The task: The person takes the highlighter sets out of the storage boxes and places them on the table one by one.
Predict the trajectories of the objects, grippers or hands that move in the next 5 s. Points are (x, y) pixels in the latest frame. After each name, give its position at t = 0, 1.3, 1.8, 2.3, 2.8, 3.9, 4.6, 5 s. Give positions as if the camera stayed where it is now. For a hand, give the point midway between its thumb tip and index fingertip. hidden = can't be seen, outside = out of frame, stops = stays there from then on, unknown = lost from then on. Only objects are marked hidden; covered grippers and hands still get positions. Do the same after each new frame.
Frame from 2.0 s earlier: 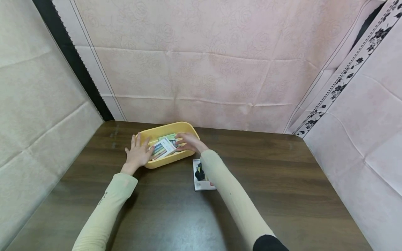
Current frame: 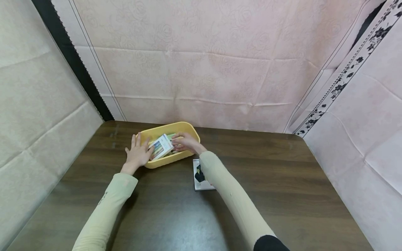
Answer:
white highlighter box: (161, 146) (162, 145) (162, 146) (163, 145) (164, 144) (169, 141) (173, 140) (175, 139)
right hand: (170, 140) (171, 142) (172, 141) (172, 139) (175, 137) (183, 133) (188, 131) (191, 130)

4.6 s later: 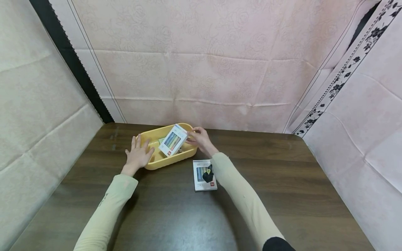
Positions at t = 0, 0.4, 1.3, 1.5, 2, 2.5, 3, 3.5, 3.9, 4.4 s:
white highlighter box: (173, 141) (175, 140) (182, 136) (183, 137) (189, 139) (193, 144) (199, 148) (204, 152) (208, 156) (212, 160)
right hand: (188, 132) (190, 131) (199, 129) (201, 128) (205, 128) (208, 130) (211, 131) (214, 134) (215, 137) (219, 140)

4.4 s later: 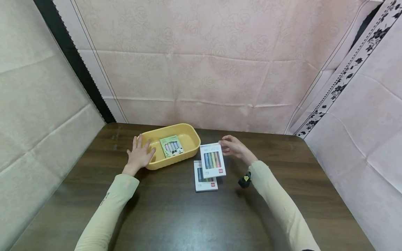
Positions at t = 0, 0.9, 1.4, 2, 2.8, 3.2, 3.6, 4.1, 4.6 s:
white highlighter box: (213, 160) (220, 165) (223, 168) (226, 170) (226, 172) stops
right hand: (219, 141) (225, 145) (228, 148) (230, 151) stops

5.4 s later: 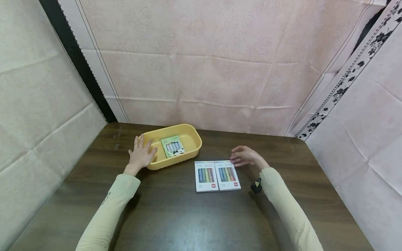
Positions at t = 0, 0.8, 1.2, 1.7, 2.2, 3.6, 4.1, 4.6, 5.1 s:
right hand: (231, 153) (220, 150) (212, 146) (203, 142) (195, 140) (186, 136) (182, 136) stops

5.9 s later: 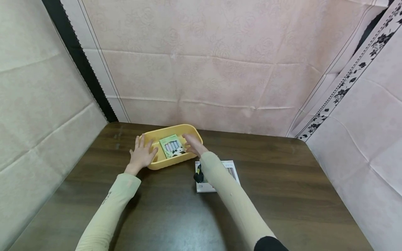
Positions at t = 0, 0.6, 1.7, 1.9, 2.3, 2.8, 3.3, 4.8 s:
right hand: (180, 135) (180, 135) (178, 134) (179, 133) (179, 134) (176, 141) (175, 144) (174, 145)

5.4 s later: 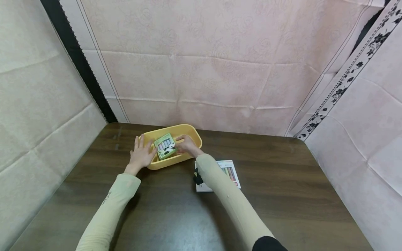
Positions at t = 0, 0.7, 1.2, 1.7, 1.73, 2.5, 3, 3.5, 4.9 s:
green panda highlighter box: (165, 146) (167, 146) (169, 145) (171, 143) (171, 143) (173, 140) (177, 139) (180, 140) (191, 142)
right hand: (174, 144) (175, 142) (177, 141) (179, 141) (179, 141) (182, 140) (186, 141) (189, 141) (200, 145)

